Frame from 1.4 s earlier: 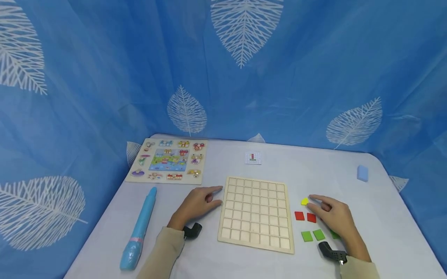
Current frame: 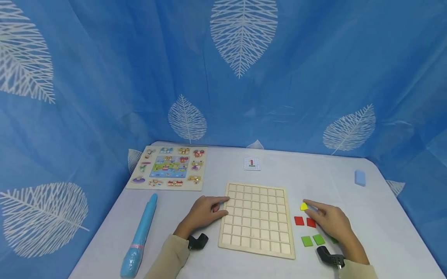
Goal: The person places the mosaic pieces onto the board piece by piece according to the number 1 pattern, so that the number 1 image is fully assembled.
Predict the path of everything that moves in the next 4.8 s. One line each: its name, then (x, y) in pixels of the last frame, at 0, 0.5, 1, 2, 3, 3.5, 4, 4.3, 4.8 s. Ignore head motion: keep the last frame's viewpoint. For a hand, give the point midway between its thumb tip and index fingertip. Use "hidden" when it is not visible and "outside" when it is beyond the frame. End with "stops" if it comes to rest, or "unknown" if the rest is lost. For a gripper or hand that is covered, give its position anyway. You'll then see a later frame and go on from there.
yellow mosaic piece: (304, 207) (305, 207) (307, 205) (285, 191) (255, 191) (249, 193) stops
right hand: (308, 206) (308, 207) (311, 206) (290, 192) (258, 192) (251, 194) stops

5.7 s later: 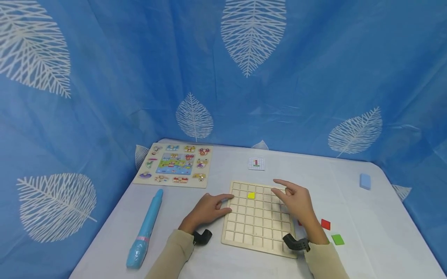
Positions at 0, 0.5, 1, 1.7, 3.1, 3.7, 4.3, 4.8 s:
red square tile: (300, 222) (300, 222) (300, 222) (302, 220) (304, 212) (288, 201) (265, 196) (260, 196)
right hand: (275, 186) (303, 205) (308, 217) (306, 221) (308, 215) (291, 202) (268, 198) (262, 197)

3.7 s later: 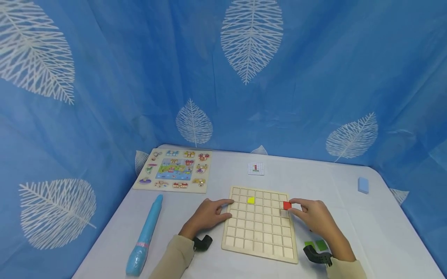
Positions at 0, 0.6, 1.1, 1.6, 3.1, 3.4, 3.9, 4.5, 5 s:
red square tile: (287, 205) (264, 200) (259, 200) stops
right hand: (291, 206) (267, 203) (261, 202) (262, 202) (263, 201) (270, 200) (288, 209) (315, 225) (319, 230)

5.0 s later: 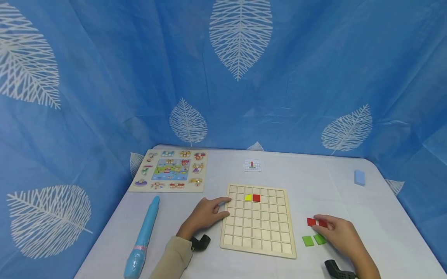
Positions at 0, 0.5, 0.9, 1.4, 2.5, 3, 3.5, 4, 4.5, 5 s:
red square tile: (312, 222) (312, 222) (311, 222) (311, 221) (272, 206) (259, 203) (256, 203) stops
right hand: (317, 224) (316, 224) (316, 225) (316, 224) (276, 207) (261, 206) stops

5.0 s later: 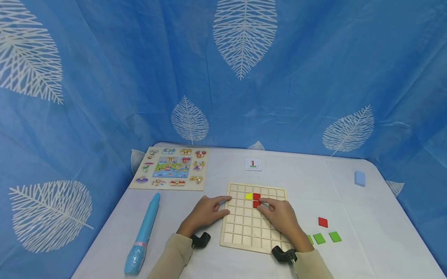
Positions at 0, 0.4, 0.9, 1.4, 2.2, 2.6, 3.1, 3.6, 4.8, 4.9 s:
red square tile: (323, 222) (323, 222) (323, 222) (323, 222) (323, 222) (323, 222) (323, 222) (318, 220) (278, 213) (275, 212)
right hand: (260, 205) (271, 201) (304, 206) (330, 219) (330, 226) (329, 226) (329, 226) (324, 223) (282, 215) (278, 215)

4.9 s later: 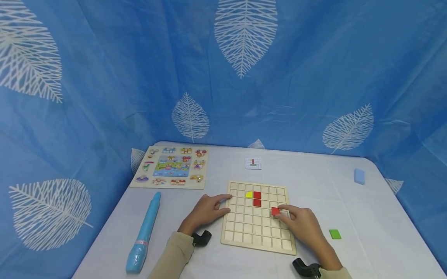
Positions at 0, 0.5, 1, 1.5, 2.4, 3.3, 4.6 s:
red square tile: (275, 211) (261, 212) (258, 211) stops
right hand: (278, 213) (264, 214) (261, 213) (259, 212) (260, 212) (301, 217) (308, 241)

